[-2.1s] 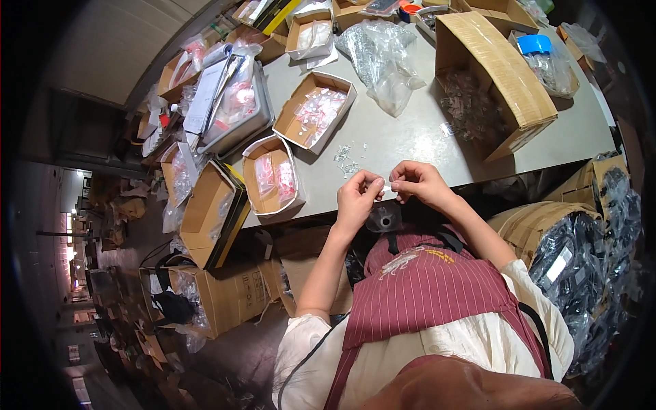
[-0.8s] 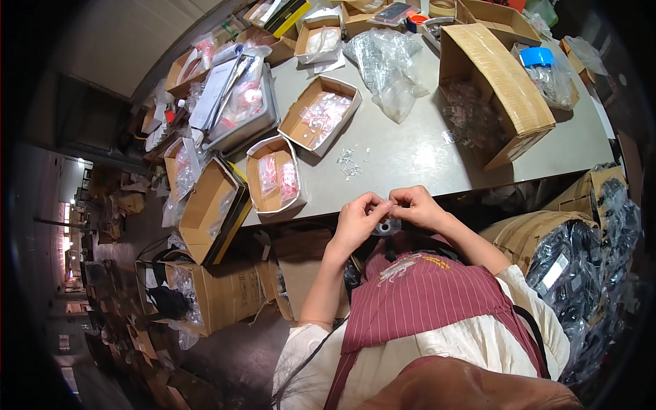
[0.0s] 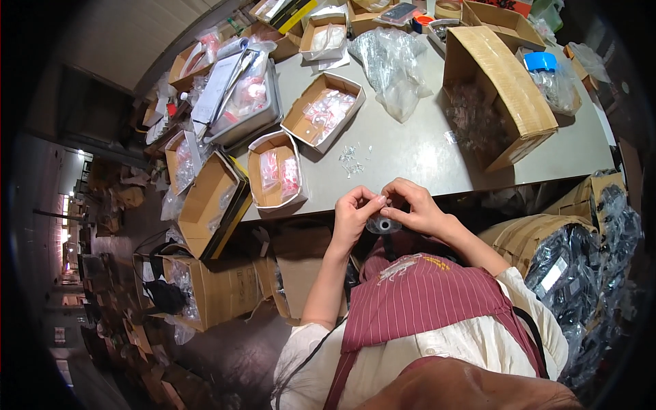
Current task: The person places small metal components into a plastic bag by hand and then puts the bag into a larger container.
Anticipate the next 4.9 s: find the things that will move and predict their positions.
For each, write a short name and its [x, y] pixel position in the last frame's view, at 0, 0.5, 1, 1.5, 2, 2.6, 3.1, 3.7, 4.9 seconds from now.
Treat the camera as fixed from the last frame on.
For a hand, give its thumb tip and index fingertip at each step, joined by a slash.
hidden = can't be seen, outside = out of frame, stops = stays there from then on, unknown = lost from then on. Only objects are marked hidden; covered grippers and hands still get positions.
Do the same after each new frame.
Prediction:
small clear zip bag: [386, 201] [392, 197] [390, 197] [389, 202] [388, 205] [387, 207] [392, 194] [381, 202] [371, 220]
left hand: [381, 197]/[378, 200] [384, 193]/[386, 193] [383, 195]/[383, 194] [384, 199]/[382, 199] [386, 203]/[380, 201] [386, 211]/[379, 212] [390, 205]/[380, 187] [390, 206]/[382, 192] [379, 211]/[374, 203]
right hand: [384, 210]/[386, 197] [392, 198]/[390, 191] [391, 199]/[390, 193] [387, 209]/[381, 192] [393, 203]/[393, 196] [393, 212]/[394, 211] [396, 196]/[399, 192] [398, 204]/[388, 196] [374, 226]/[373, 215]

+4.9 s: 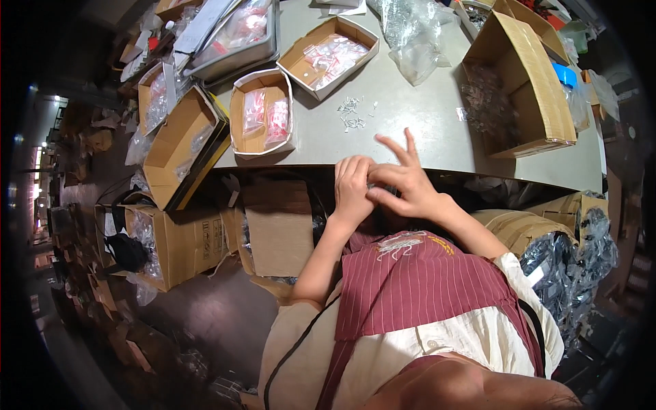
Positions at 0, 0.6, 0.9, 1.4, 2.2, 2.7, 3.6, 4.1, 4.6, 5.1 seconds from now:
pile of small metal pins: [352, 114] [349, 115] [353, 123] [364, 119] stops
left hand: [377, 176]/[374, 167] [363, 203]/[345, 211] [379, 197]/[365, 200] [386, 189]/[382, 190] [379, 209]/[365, 206] [375, 207]/[366, 195] [366, 196]/[357, 195] [365, 198]/[358, 201] [373, 195]/[361, 198] [393, 187]/[384, 183]
right hand: [373, 192]/[374, 180] [348, 129]/[352, 97] [362, 148]/[363, 111] [398, 197]/[386, 184] [383, 208]/[368, 200] [376, 213]/[359, 209] [381, 210]/[356, 201] [382, 209]/[361, 203] [405, 207]/[395, 198] [404, 212]/[396, 206]

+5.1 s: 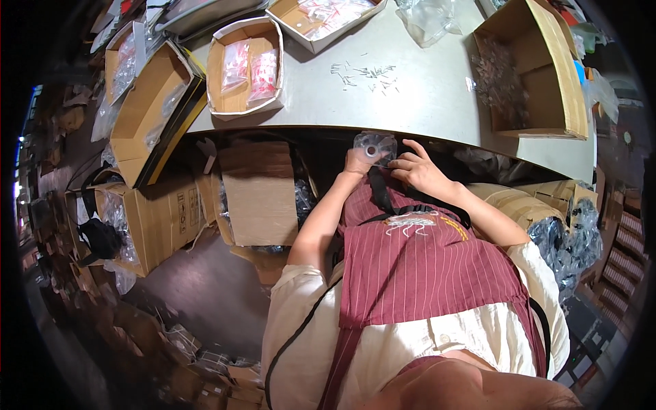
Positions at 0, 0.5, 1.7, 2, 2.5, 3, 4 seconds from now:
right hand: [401, 180]/[394, 173] [415, 137]/[403, 126] [408, 91]/[407, 86] [397, 96]/[392, 90] [395, 89]/[391, 83] [402, 89]/[402, 86] [407, 104]/[403, 96]

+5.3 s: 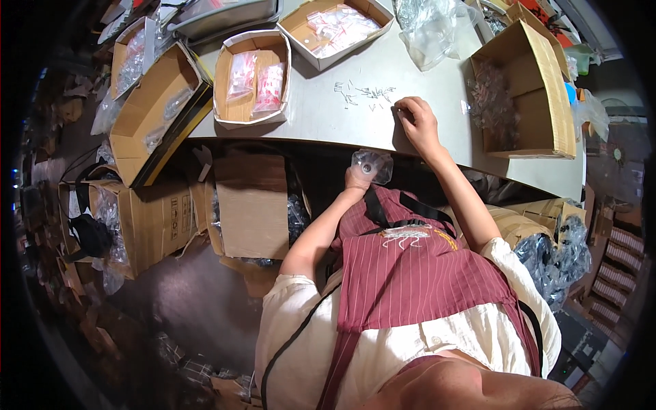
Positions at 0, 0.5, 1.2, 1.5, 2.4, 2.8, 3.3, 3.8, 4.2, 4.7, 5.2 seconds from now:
right hand: [402, 111]/[400, 105] [388, 100]/[393, 98] [386, 125]/[389, 122] [381, 121]/[382, 115] [388, 118]/[369, 106] [383, 155]/[372, 147] [387, 138]/[370, 119] [406, 104]/[400, 86] [382, 137]/[383, 104] [409, 122]/[411, 102] [408, 110]/[395, 95]

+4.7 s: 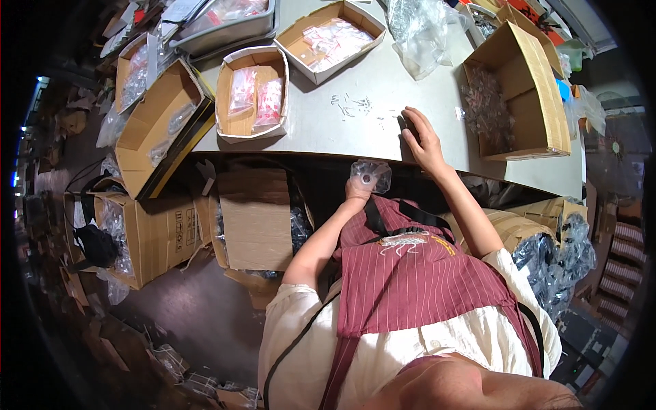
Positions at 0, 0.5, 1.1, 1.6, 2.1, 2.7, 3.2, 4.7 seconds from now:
right hand: [405, 132]/[406, 112] [403, 120]/[390, 106] [400, 125]/[393, 116] [391, 127]/[381, 116] [397, 126]/[388, 115] [403, 128]/[385, 116] [402, 127]/[385, 119] [379, 163]/[376, 157]

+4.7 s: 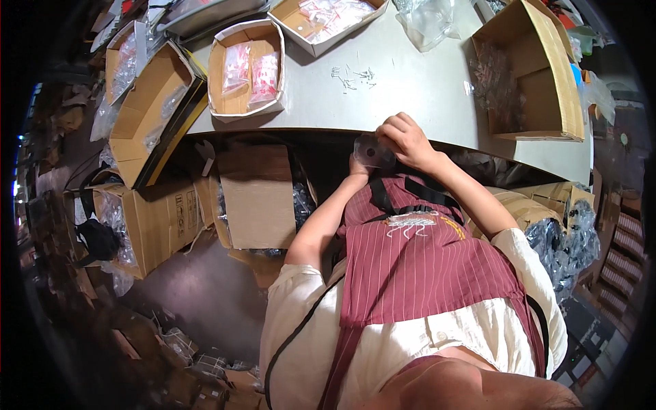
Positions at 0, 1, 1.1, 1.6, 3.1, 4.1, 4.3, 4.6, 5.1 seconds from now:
small clear zip bag: hidden [330, 166] [338, 163] [363, 158] [393, 140] hidden hidden hidden hidden
small clear zip bag: hidden hidden hidden hidden hidden [309, 25] [352, 31] [403, 105] [408, 126]
left hand: [381, 147]/[376, 149] [346, 150]/[334, 163] [355, 150]/[342, 159] [396, 172]/[368, 155] [389, 126]/[386, 129] [305, 21]/[297, 20] [350, 33]/[347, 32] [409, 110]/[400, 104] [407, 117]/[401, 116]
right hand: [385, 137]/[383, 131] [383, 161]/[355, 154] [377, 165]/[347, 159] [401, 159]/[381, 147] [401, 138]/[403, 148] [416, 113]/[416, 105] [416, 107]/[416, 101] [415, 107]/[413, 98] [416, 122]/[411, 125]

